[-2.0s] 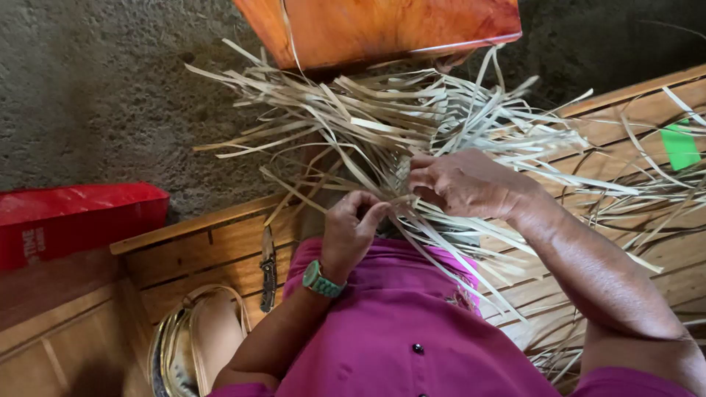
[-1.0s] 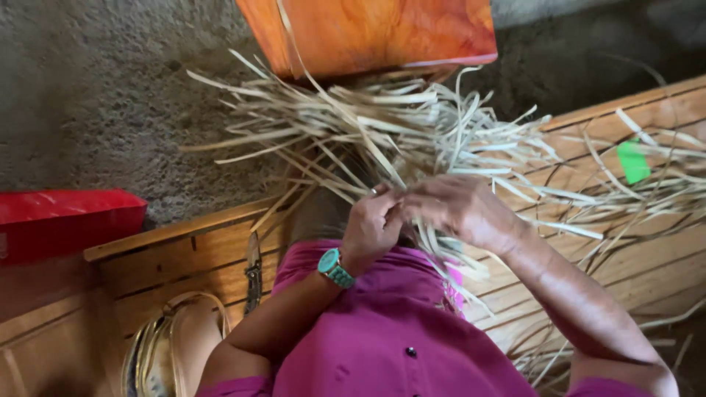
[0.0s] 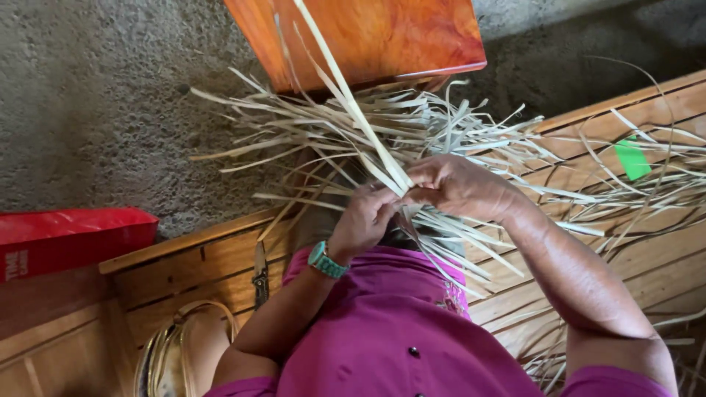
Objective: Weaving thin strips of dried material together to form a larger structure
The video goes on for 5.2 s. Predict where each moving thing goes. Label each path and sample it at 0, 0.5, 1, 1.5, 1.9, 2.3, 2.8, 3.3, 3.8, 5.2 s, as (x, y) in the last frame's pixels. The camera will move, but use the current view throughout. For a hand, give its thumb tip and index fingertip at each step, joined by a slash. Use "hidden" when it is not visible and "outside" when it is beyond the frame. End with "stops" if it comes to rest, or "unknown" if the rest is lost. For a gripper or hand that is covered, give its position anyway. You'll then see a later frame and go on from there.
partly woven band of dried leaf strips: (408, 160) (413, 160) (424, 161) (422, 164) (419, 167) (424, 176) (419, 174) (425, 177) (418, 168) (424, 165)
left hand: (399, 201)/(404, 203) (416, 206)/(413, 205) (409, 203)/(412, 205) (417, 204)/(416, 207) (414, 202)/(413, 206) (401, 209)/(403, 216) (405, 217)/(404, 220) (408, 221)/(411, 212) (401, 215)/(405, 213) (389, 201)/(391, 206)
right hand: (409, 198)/(386, 190) (412, 200)/(406, 200) (416, 209)/(432, 211) (419, 186)/(429, 196) (417, 191)/(422, 192) (430, 223)/(425, 222) (410, 203)/(413, 203) (426, 219)/(429, 215) (404, 196)/(390, 199) (393, 233)/(377, 216)

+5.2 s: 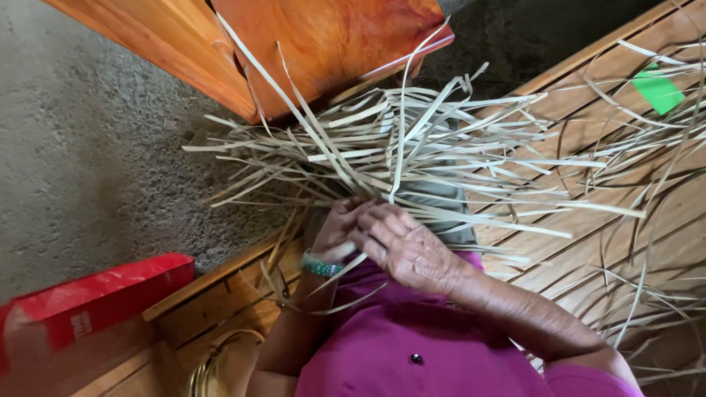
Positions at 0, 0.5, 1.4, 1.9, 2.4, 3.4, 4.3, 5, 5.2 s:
partly woven band of dried leaf strips: (392, 163) (394, 165) (387, 166) (380, 160) (379, 157) (369, 168) (369, 168) (375, 158) (374, 157)
left hand: (375, 203)/(379, 206) (365, 217)/(382, 210) (387, 201)/(387, 206) (385, 203)/(372, 186) (363, 212)/(350, 193) (359, 223)/(360, 217) (370, 199)/(369, 194) stops
right hand: (363, 246)/(345, 231) (367, 237)/(356, 231) (447, 217)/(428, 206) (388, 203)/(379, 198) (354, 238)/(311, 243) (374, 196)/(362, 194) (397, 118)/(379, 121) (381, 194)/(385, 194) (379, 193)/(391, 194)

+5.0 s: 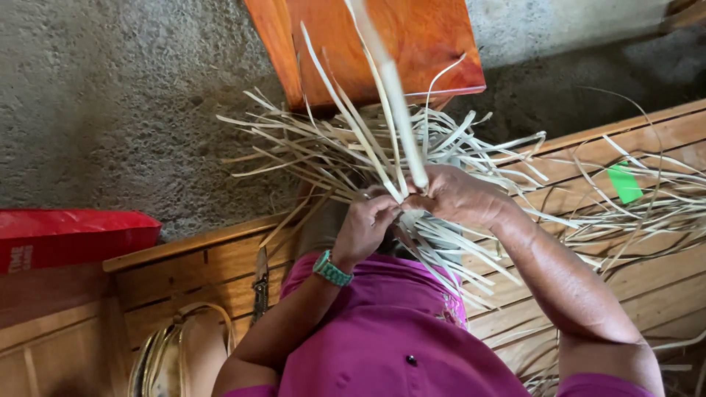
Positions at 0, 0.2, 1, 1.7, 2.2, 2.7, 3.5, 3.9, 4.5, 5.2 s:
left hand: (398, 212)/(397, 212) (399, 209)/(398, 207) (398, 213)/(404, 213) (403, 219)/(401, 219) (394, 228)/(396, 231) (386, 220)/(384, 222) (389, 217)/(388, 216) (378, 225)/(377, 223) (384, 207)/(389, 209) (399, 214)/(389, 202)
right hand: (410, 205)/(413, 206) (409, 203)/(420, 207) (402, 219)/(413, 222) (397, 205)/(403, 199) (404, 220)/(406, 223) (382, 198)/(388, 200) (392, 209)/(393, 212) (391, 230)/(377, 214) (512, 319)/(490, 325) (403, 217)/(399, 209)

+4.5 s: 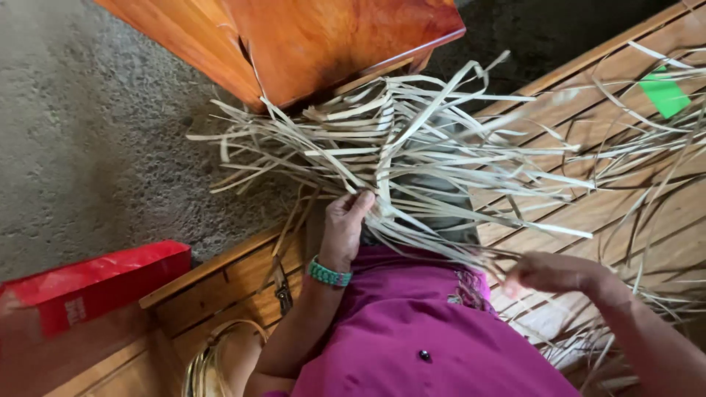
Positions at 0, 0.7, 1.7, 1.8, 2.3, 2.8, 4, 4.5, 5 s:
partly woven band of dried leaf strips: (384, 163) (383, 159) (376, 161) (379, 161) (374, 163) (365, 171) (375, 166) stops
left hand: (367, 198)/(374, 198) (384, 203)/(372, 191) (357, 203)/(348, 191) (361, 205)/(351, 197) (357, 217)/(359, 213) (366, 211)/(366, 209) (366, 214)/(373, 209) (363, 212)/(368, 212) (364, 211)/(368, 214)
right hand: (527, 283)/(506, 293) (386, 206)/(380, 199) (388, 190)/(364, 184) (388, 189)/(365, 181) (378, 199)/(368, 194) (367, 182)/(360, 194) (366, 231)/(372, 224) (361, 204)/(363, 200) (369, 205)/(362, 209)

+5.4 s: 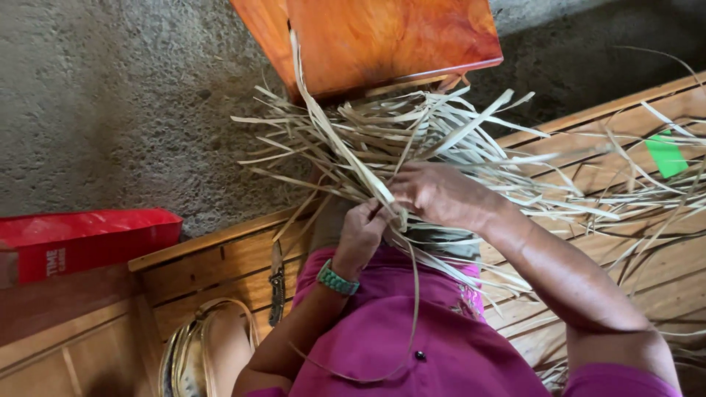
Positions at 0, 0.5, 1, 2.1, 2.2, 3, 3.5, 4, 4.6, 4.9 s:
left hand: (392, 209)/(398, 206) (386, 209)/(388, 213) (381, 203)/(384, 209) (378, 193)/(379, 193) (377, 196)/(383, 194) (387, 191)/(387, 199) (400, 201)/(395, 194) (398, 198)/(383, 186) (384, 238)/(383, 243) (387, 208)/(372, 201)
right hand: (396, 202)/(396, 208) (386, 192)/(394, 189) (386, 192)/(385, 195) (495, 296)/(483, 293) (507, 298)/(497, 301) (468, 288)/(444, 281) (421, 222)/(404, 208) (387, 214)/(376, 203) (411, 193)/(398, 195) (408, 196)/(382, 194)

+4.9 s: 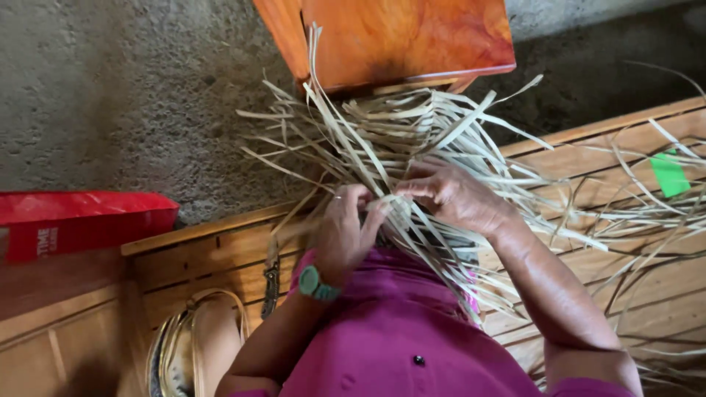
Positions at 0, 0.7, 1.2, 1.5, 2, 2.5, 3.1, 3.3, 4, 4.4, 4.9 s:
left hand: (388, 206)/(373, 198) (378, 202)/(380, 202) (374, 199)/(379, 199) (371, 203)/(370, 196) (375, 207)/(378, 199) (380, 203)/(383, 203) (367, 199)/(372, 196) (375, 201)/(377, 199) (382, 196)/(379, 197) (376, 192)/(378, 196) (377, 186)/(376, 196)
right hand: (410, 194)/(384, 192) (396, 141)/(388, 146) (364, 193)/(384, 191) (375, 204)/(398, 195) (375, 214)/(385, 213) (374, 195)/(373, 189) (382, 204)/(371, 201) (387, 210)/(373, 203) (395, 192)/(410, 196) (394, 221)/(413, 225) (417, 267)/(411, 278)

